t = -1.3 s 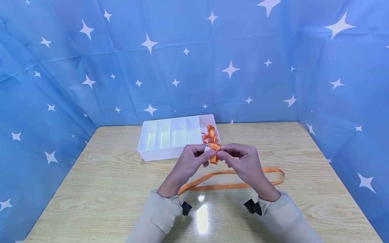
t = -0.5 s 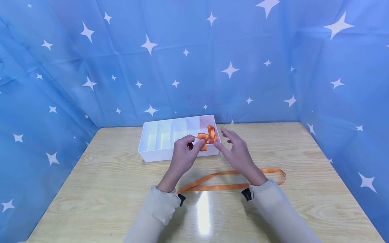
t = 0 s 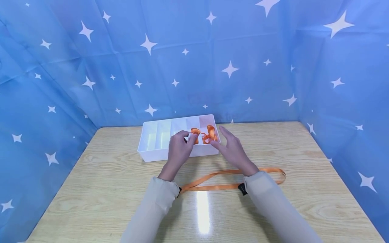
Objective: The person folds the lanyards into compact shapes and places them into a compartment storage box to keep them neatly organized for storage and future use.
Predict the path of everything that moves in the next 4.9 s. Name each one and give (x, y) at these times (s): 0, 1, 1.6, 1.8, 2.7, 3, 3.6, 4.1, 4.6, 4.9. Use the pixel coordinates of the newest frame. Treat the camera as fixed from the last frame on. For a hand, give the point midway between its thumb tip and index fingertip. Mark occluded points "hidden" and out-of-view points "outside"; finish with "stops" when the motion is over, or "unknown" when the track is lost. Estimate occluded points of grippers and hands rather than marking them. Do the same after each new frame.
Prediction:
left hand: (201, 138) (201, 138) (201, 140) (202, 140) (202, 133) (202, 133) (207, 136) (213, 144) (219, 158) (221, 162)
right hand: (220, 134) (217, 135) (217, 135) (217, 135) (217, 135) (217, 135) (217, 135) (228, 139) (233, 154) (235, 158)

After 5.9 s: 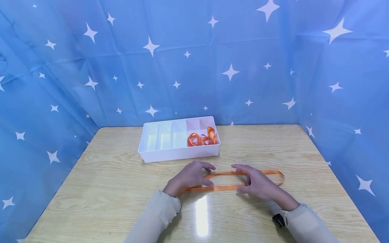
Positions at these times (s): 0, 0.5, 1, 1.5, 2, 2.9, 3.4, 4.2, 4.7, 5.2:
orange lanyard: (229, 181) (229, 181) (227, 184) (227, 185) (226, 185) (228, 173) (226, 165) (225, 159) (223, 161) (221, 157)
left hand: (220, 177) (223, 179) (223, 182) (225, 185) (224, 187) (224, 173) (228, 169) (229, 165) (228, 155) (228, 150)
right hand: (239, 177) (240, 178) (239, 184) (241, 188) (240, 189) (239, 175) (239, 167) (237, 159) (235, 155) (231, 152)

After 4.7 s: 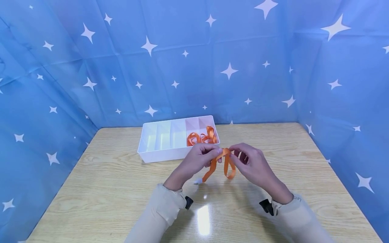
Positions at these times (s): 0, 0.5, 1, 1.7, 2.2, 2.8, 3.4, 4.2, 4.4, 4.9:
orange lanyard: (222, 160) (220, 156) (221, 157) (218, 152) (216, 151) (216, 151) (217, 151) (215, 149) (214, 152) (214, 157)
left hand: (227, 155) (227, 150) (228, 146) (225, 137) (225, 136) (227, 136) (228, 134) (220, 126) (218, 126) (217, 129)
right hand: (234, 154) (230, 151) (226, 159) (223, 159) (219, 155) (217, 157) (213, 161) (214, 163) (213, 165) (213, 169)

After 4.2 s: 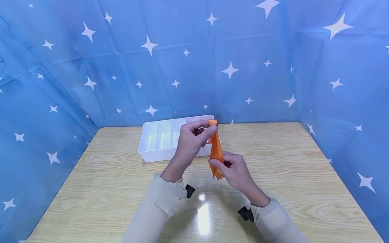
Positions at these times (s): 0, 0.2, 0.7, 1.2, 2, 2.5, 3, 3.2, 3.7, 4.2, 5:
orange lanyard: (216, 149) (215, 151) (215, 157) (217, 162) (223, 161) (227, 156) (229, 156) (230, 156) (230, 154) (229, 150) (230, 147)
left hand: (221, 126) (219, 126) (218, 129) (218, 141) (223, 151) (223, 156) (227, 167) (232, 167) (235, 168) (230, 167) (229, 161)
right hand: (215, 163) (214, 165) (214, 169) (216, 168) (222, 159) (227, 152) (230, 147) (230, 147) (231, 147) (235, 148) (238, 147)

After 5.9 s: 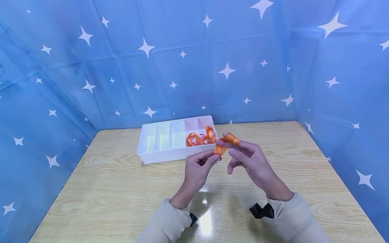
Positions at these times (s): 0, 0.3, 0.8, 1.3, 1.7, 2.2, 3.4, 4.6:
orange lanyard: (225, 144) (220, 147) (217, 147) (217, 149) stops
right hand: (230, 144) (223, 151) (223, 152) (221, 160) (220, 160) (220, 161) (223, 156) (226, 152)

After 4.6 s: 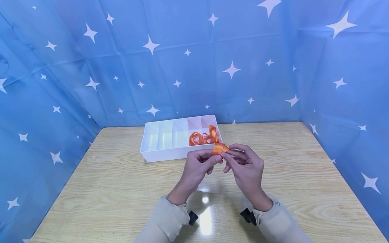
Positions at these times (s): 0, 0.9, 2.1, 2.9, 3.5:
orange lanyard: (220, 149) (211, 143) (180, 129) (179, 133) (181, 135)
left hand: (226, 156) (218, 149) (187, 132) (186, 136) (187, 138)
right hand: (230, 152) (230, 144) (219, 133) (215, 135) (216, 135)

